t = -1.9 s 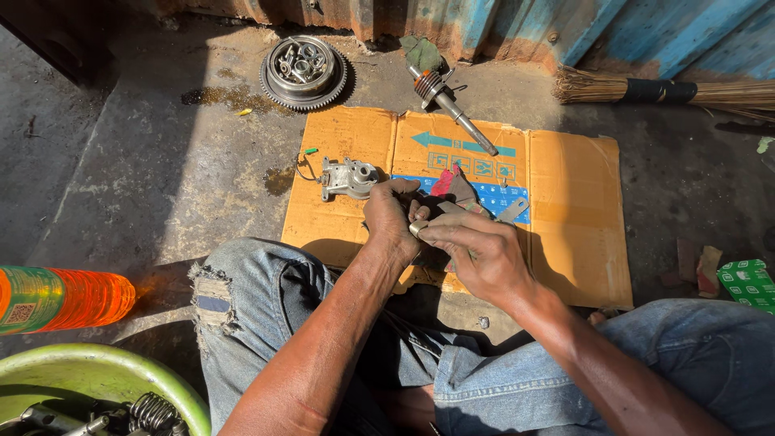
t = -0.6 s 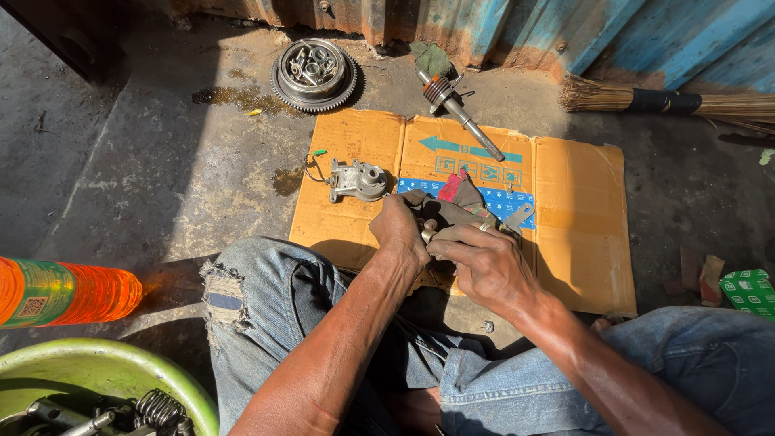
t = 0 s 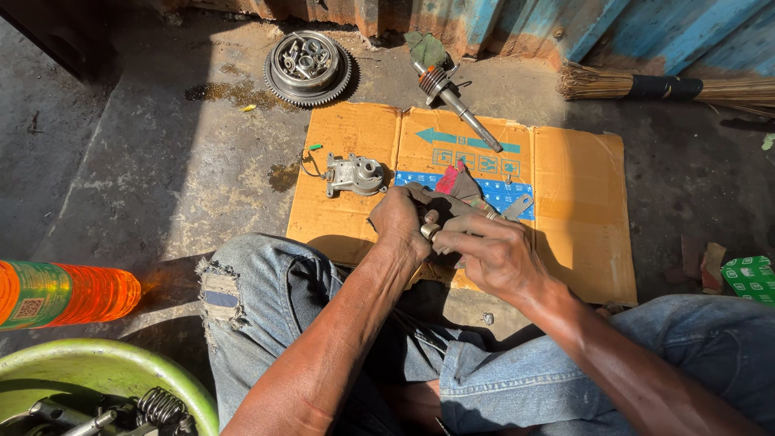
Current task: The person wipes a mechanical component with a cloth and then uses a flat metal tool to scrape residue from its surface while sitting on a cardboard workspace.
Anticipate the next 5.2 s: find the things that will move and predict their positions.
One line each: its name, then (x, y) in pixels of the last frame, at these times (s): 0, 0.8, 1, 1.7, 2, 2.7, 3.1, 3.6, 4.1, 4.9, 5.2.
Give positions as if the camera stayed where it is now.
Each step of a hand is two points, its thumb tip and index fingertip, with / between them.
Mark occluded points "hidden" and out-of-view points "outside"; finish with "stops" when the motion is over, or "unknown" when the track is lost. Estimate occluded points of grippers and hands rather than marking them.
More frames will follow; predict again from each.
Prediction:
dirty grey cloth with red patch: (451, 197) (456, 197) (455, 197) (454, 193) (451, 201) (453, 195) (451, 200) (461, 215) (460, 197) (460, 212) (460, 191)
left hand: (414, 196)/(416, 195) (431, 189)/(407, 192) (433, 187)/(408, 194) (425, 192)/(419, 195) (425, 195)/(412, 201) (417, 184)/(418, 188) (414, 184)/(410, 191) (416, 179)/(407, 189) (420, 173)/(409, 186) (409, 170)/(396, 184) (417, 186)/(414, 192)
right hand: (469, 241)/(443, 236) (473, 231)/(445, 229) (470, 231)/(445, 226) (463, 238)/(442, 227) (482, 226)/(457, 220) (467, 235)/(441, 235) (468, 240)/(447, 242) (496, 212)/(470, 202) (471, 236)/(444, 236) (488, 215)/(473, 206) (453, 227)/(448, 213)

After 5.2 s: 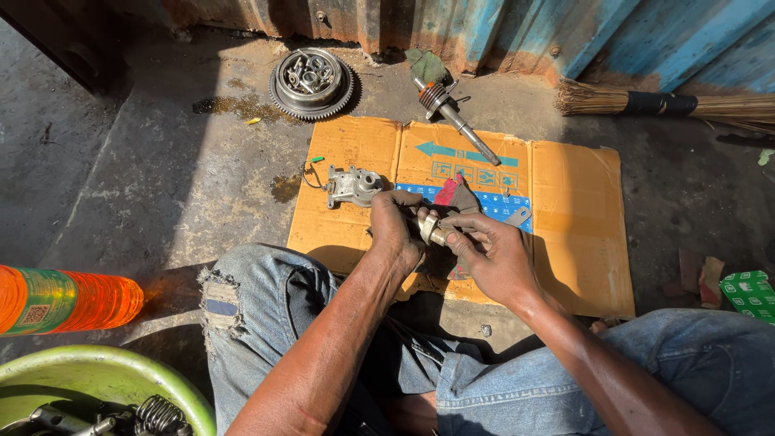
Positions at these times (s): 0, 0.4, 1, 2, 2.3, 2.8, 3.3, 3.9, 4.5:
small flanged metal component: (432, 230) (445, 219) (430, 235) stops
dirty grey cloth with red patch: (455, 202) (445, 250) (455, 204) (448, 203) (452, 203) (452, 200) stops
left hand: (413, 197)/(410, 203) (439, 196)/(433, 186) (412, 198)/(422, 203) (403, 188)/(424, 197) (410, 185)/(431, 194) (411, 181)/(439, 194) (412, 184)/(433, 203) (397, 183)/(438, 188) (400, 179)/(431, 196)
right hand: (447, 237)/(443, 224) (452, 234)/(454, 211) (434, 247)/(437, 236) (441, 244)/(442, 242) (451, 238)/(445, 236) (446, 235)/(450, 241) (436, 255)/(447, 239) (442, 241)/(441, 239) (446, 233)/(446, 228)

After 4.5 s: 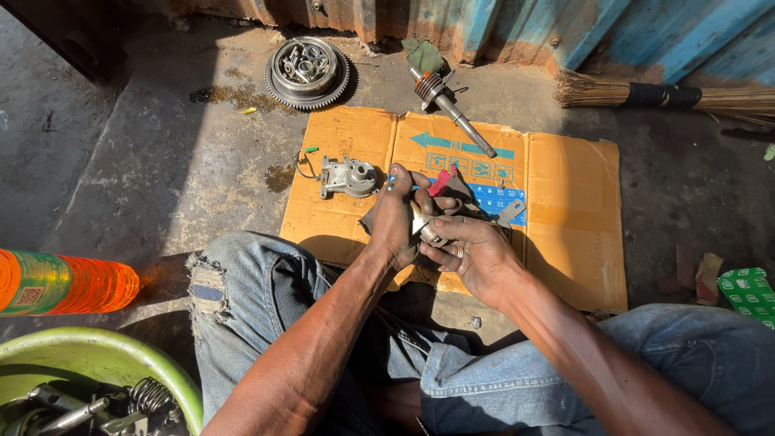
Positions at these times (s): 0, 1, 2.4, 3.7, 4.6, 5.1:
dirty grey cloth with red patch: (451, 193) (446, 192) (449, 193) (439, 217) (431, 213) (448, 220)
left hand: (392, 169)/(423, 186) (387, 166)/(409, 197) (394, 163)/(411, 201) (420, 194)/(437, 197) (421, 188)/(439, 207) (403, 176)/(421, 196)
right hand: (438, 224)/(437, 219) (437, 218)/(430, 221) (421, 235)/(425, 235) (454, 211)/(453, 204) (438, 217)/(432, 199) (446, 232)/(442, 218)

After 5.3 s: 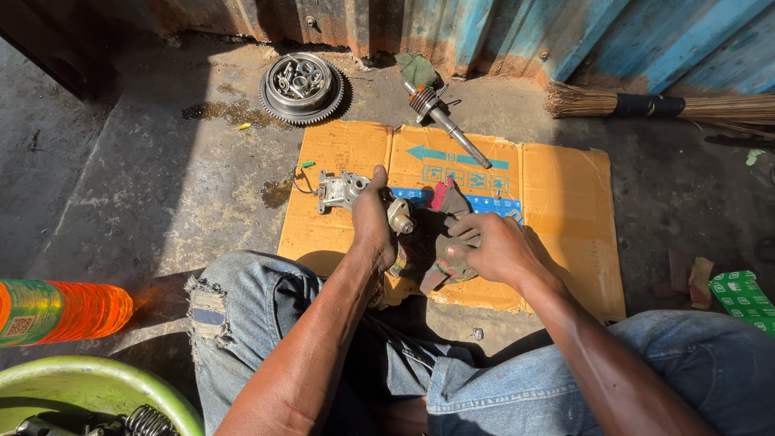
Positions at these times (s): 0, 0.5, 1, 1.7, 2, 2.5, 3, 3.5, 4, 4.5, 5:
small flanged metal component: (400, 218) hidden hidden (417, 233) (407, 232) (411, 232) (412, 244) (412, 240) (426, 243) (437, 248) (440, 253)
dirty grey cloth with red patch: (451, 242) (420, 238) (440, 248) (461, 241) (443, 277) (388, 255) stops
flat metal scraper blade: (512, 217) (512, 217) (512, 217) (511, 218) (511, 218) (510, 219) (500, 213) (483, 211) (459, 208) (471, 213) hidden
left hand: (379, 171)/(403, 184) (373, 179)/(388, 214) (422, 179)/(408, 214) (432, 186)/(408, 210) (419, 175)/(419, 202) (401, 180)/(424, 217) (423, 190)/(456, 213) (424, 197)/(442, 208) (431, 212)/(446, 211) (446, 225)/(457, 220) (445, 224)/(456, 224)
right hand: (450, 251)/(456, 232) (423, 255)/(423, 225) (444, 236)/(442, 223) (466, 225)/(464, 210) (444, 229)/(442, 223) (493, 230)/(515, 240) (503, 228)/(510, 229) (504, 221)/(511, 223) (473, 181)/(474, 176) (516, 153)/(477, 205) (475, 181)/(474, 225)

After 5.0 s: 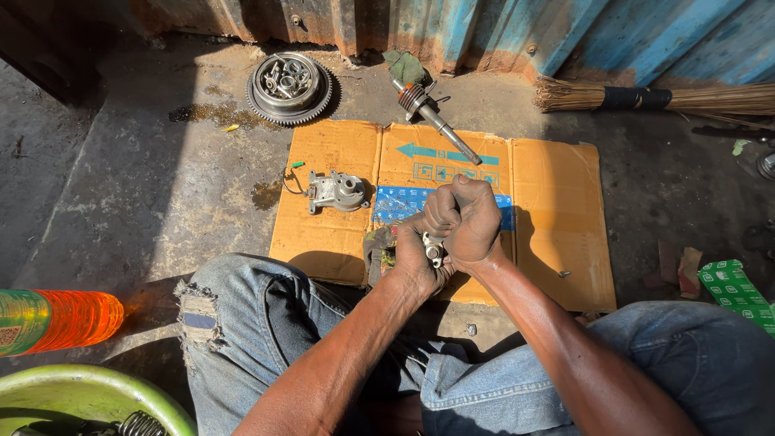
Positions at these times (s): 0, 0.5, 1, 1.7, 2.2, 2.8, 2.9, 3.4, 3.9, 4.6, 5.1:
flat metal scraper blade: hidden hidden hidden (445, 243) (446, 246) (447, 249) (447, 245) (457, 234) (466, 225) stops
left hand: (436, 220)/(448, 220) (436, 222)/(443, 222) (427, 228)/(446, 230) (439, 226)/(437, 227) (430, 223)/(446, 221) (442, 232)/(459, 231) (440, 229)/(447, 229) (431, 226)/(444, 226) (435, 234)/(450, 231) (425, 232)/(430, 229) (427, 226)/(433, 223)
right hand: (464, 177)/(465, 222) (445, 209)/(458, 236) (457, 206)/(465, 241) (488, 179)/(484, 224) (441, 218)/(456, 243) (486, 173)/(488, 220) (491, 175)/(489, 222) (441, 221)/(458, 246) (498, 175)/(490, 222) (458, 208)/(460, 242) (502, 174)/(492, 221)

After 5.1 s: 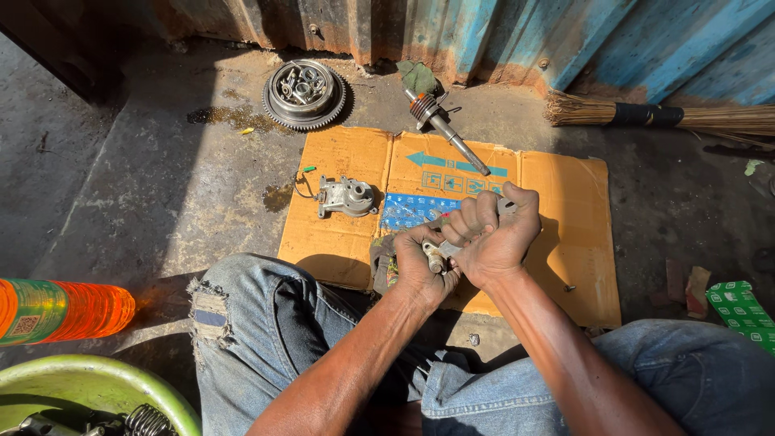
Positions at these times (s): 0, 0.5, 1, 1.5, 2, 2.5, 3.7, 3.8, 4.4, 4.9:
flat metal scraper blade: (477, 228) (447, 245) (445, 245) (455, 241) (464, 237) (473, 233) (420, 296) (417, 296) hidden hidden
left hand: (436, 233)/(442, 230) (430, 232)/(432, 233) (431, 228)/(433, 228) (434, 234)/(435, 235) (440, 235)/(441, 233) (444, 244)/(462, 241) (454, 260)/(445, 274) (455, 280)/(443, 286) (440, 239)/(449, 235) (454, 250)/(443, 264)
right hand: (513, 185)/(501, 230) (497, 193)/(487, 234) (491, 201)/(482, 241) (486, 206)/(481, 243) (465, 222)/(471, 251) (495, 184)/(494, 228) (400, 299)/(419, 292) (402, 306)/(419, 294) (499, 201)/(491, 244) (417, 280)/(434, 287)

